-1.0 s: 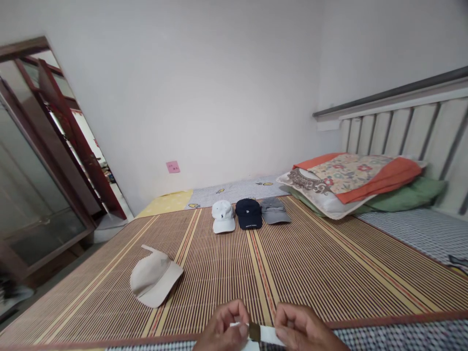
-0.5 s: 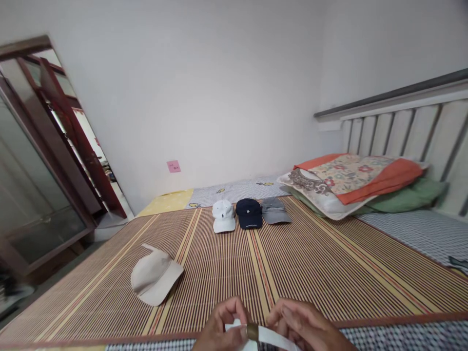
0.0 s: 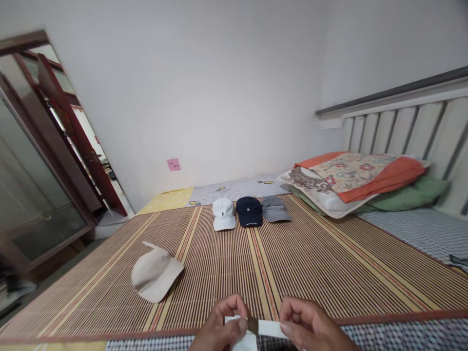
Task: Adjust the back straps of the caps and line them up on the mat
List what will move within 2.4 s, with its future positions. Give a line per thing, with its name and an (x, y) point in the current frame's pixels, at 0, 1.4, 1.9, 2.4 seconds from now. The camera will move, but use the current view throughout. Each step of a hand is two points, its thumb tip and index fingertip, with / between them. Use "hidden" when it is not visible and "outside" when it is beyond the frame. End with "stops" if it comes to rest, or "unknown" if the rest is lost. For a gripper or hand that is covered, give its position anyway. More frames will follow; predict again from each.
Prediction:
white CK cap: (250, 337) (259, 340) (258, 344) (257, 349)
left hand: (246, 322)/(242, 323) (273, 330)/(270, 322) (274, 348)/(262, 341) (253, 343)/(247, 336)

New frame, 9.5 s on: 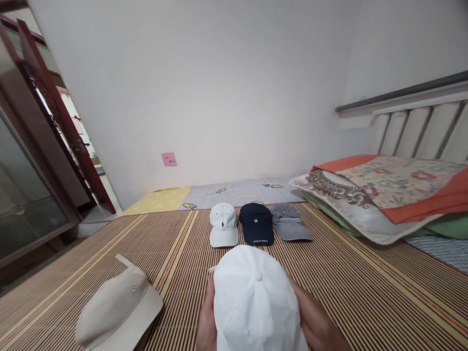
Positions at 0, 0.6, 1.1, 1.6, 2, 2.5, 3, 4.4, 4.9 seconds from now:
white CK cap: (257, 300) (271, 294) (290, 287) (257, 273) (286, 265) (306, 278) (320, 287) (325, 290) (325, 290)
beige cap: (118, 312) (118, 312) (118, 312) (118, 312) (118, 312) (118, 312) (118, 312) (119, 317) (175, 310)
left hand: (212, 274)/(247, 264) (224, 278)/(249, 277) (263, 317)/(273, 304) (241, 292)/(247, 280) (247, 292)/(252, 289) (244, 291)/(246, 292) (252, 304)/(254, 309) (145, 336)/(142, 316) outside
right hand: (277, 273)/(266, 268) (290, 272)/(284, 261) unknown

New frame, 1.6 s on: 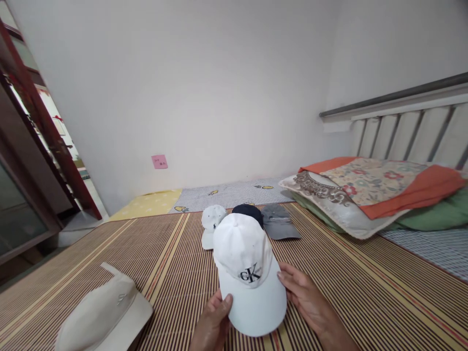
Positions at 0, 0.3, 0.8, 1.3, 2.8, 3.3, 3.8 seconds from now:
white CK cap: (247, 273) (275, 263) (295, 275) (307, 283) (311, 285) stops
beige cap: (104, 315) (104, 315) (104, 315) (104, 315) (105, 329) (165, 316) (250, 340)
left hand: (232, 292)/(238, 280) (237, 292)/(243, 289) (234, 291)/(237, 293) (243, 304)/(245, 309) (133, 346)/(130, 326) outside outside/(220, 347)
right hand: (276, 270)/(272, 265) (302, 266)/(302, 259) (323, 280)/(319, 275) (337, 289)/(330, 278) (251, 315)/(248, 317) (248, 303)/(244, 313) (277, 301)/(262, 288)

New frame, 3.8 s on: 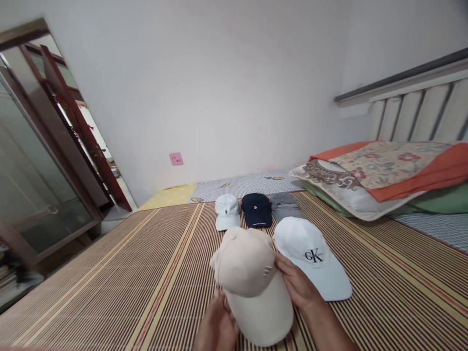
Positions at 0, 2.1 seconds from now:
beige cap: (252, 283) (236, 265)
left hand: (225, 292)/(230, 289) (212, 245)/(216, 257)
right hand: (274, 259)/(264, 253) (261, 251)/(259, 256)

